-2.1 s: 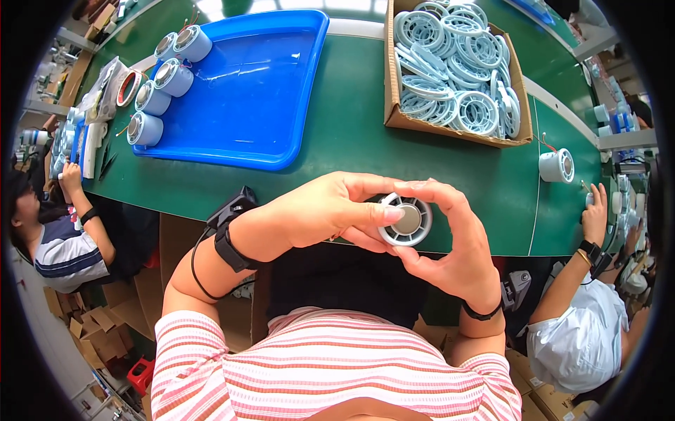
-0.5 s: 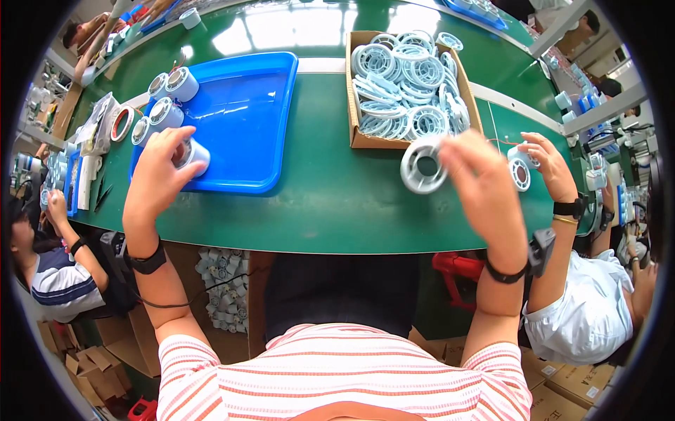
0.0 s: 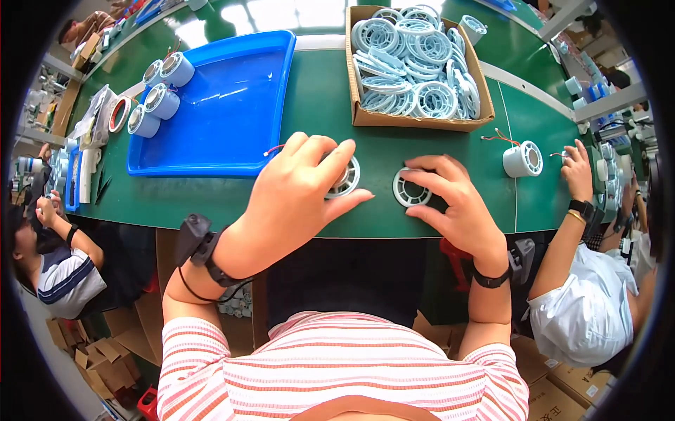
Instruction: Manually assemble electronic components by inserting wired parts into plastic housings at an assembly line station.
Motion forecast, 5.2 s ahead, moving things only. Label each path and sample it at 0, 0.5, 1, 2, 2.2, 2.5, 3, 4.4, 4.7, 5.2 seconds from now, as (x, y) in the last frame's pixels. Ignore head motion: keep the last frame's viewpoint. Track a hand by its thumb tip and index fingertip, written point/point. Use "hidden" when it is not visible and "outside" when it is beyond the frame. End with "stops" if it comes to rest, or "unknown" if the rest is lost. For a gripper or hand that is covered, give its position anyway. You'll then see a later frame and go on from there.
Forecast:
light blue wired motor housing: (340, 176) (368, 193) (382, 196) (386, 200) (388, 199) (384, 199) (463, 175) (552, 159) hidden hidden
light blue wired motor housing: (143, 122) (143, 122) (143, 122) (143, 122) (143, 122) (143, 122) (143, 122) (345, 190) (346, 187) (374, 193)
light blue plastic ring cover: (412, 187) (397, 197) (389, 198) (390, 206) (392, 205) (389, 205) (474, 174) hidden hidden hidden
light blue plastic ring cover: hidden hidden hidden hidden hidden hidden hidden (413, 168) (421, 185) (378, 194)
left hand: (344, 198)/(352, 146) (366, 216)/(369, 165) (389, 227)/(395, 173) (371, 229)/(395, 180) (371, 232)/(393, 181) (383, 206)/(392, 180) (202, 109)/(190, 94) (349, 215)/(346, 166) (352, 214)/(357, 159) (376, 221)/(380, 165)
right hand: (418, 212)/(407, 176) (390, 219)/(400, 167) (375, 226)/(393, 170) (378, 237)/(389, 173) (379, 240)/(388, 177) (376, 238)/(387, 177) (460, 188)/(467, 153) (438, 152)/(435, 138) (436, 197)/(428, 165) (373, 221)/(386, 166)

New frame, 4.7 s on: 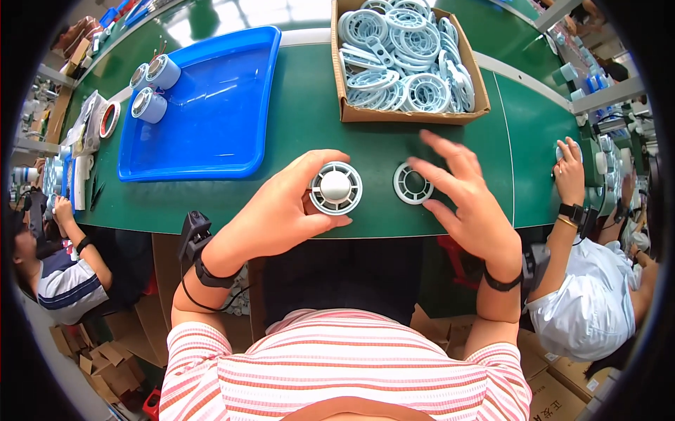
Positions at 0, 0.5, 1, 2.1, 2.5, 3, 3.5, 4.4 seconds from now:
light blue wired motor housing: (335, 188) (361, 193) (363, 196) (438, 172) (532, 141) stops
light blue wired motor housing: (149, 105) (149, 105) (149, 105) (149, 105) (182, 123) (234, 137) (323, 179) (385, 199)
light blue plastic ring cover: (413, 182) (368, 194) (372, 198) (449, 169) (539, 142) (539, 142) (539, 142) hidden
light blue plastic ring cover: hidden hidden hidden hidden (461, 77) (430, 149) (409, 182) (392, 201)
left hand: (343, 214)/(347, 157) (367, 221)/(371, 163) (368, 221)/(377, 170) (192, 93)/(178, 81) (186, 107)/(178, 98) (248, 147)/(240, 104) (325, 203)/(330, 149) (393, 222)/(387, 169)
right hand: (429, 194)/(421, 162) (365, 220)/(377, 165) (366, 224)/(383, 169) (438, 182)/(445, 144) (462, 99)/(465, 85) (440, 140)/(442, 120) (416, 205)/(407, 171) (372, 227)/(384, 163)

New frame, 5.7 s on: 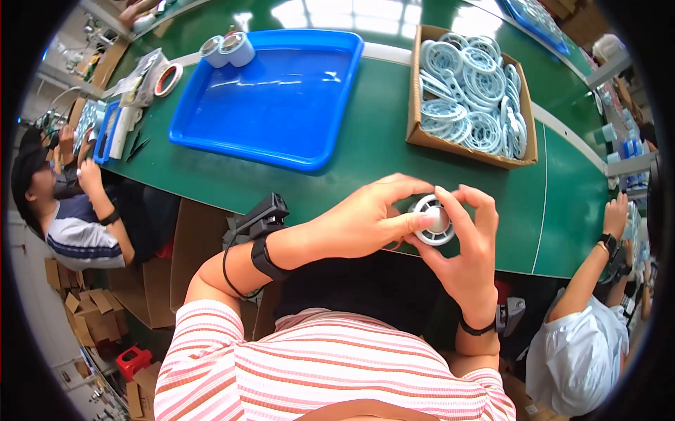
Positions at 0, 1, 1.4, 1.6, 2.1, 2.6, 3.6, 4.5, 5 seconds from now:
light blue wired motor housing: (432, 219) (573, 194) stops
light blue wired motor housing: (237, 49) (254, 67) (386, 215) (391, 211) (413, 221) (414, 224) (562, 194) stops
light blue wired motor housing: (215, 53) (215, 53) (215, 53) (215, 53) (215, 53) (215, 53) (247, 71) (399, 208) (412, 207)
light blue plastic ring cover: (433, 219) (579, 194) stops
light blue plastic ring cover: hidden (486, 127) (448, 201) (443, 203) (415, 223) (416, 227) (569, 194) stops
light blue plastic ring cover: hidden hidden hidden hidden hidden hidden hidden (445, 200) (415, 213)
left hand: (424, 207)/(431, 190) (246, 86)/(262, 49) (375, 229)/(405, 190) (386, 236)/(410, 191) (411, 244)/(427, 198) (414, 223)/(425, 201) (260, 64)/(238, 47) (396, 237)/(407, 185) (408, 240)/(425, 188)
right hand: (426, 239)/(440, 192) (494, 122)/(500, 117) (450, 223)/(449, 206) (449, 225)/(449, 199) (409, 245)/(420, 195) (413, 245)/(417, 198) (459, 91)/(458, 83) (431, 226)/(444, 181) (409, 237)/(424, 182)

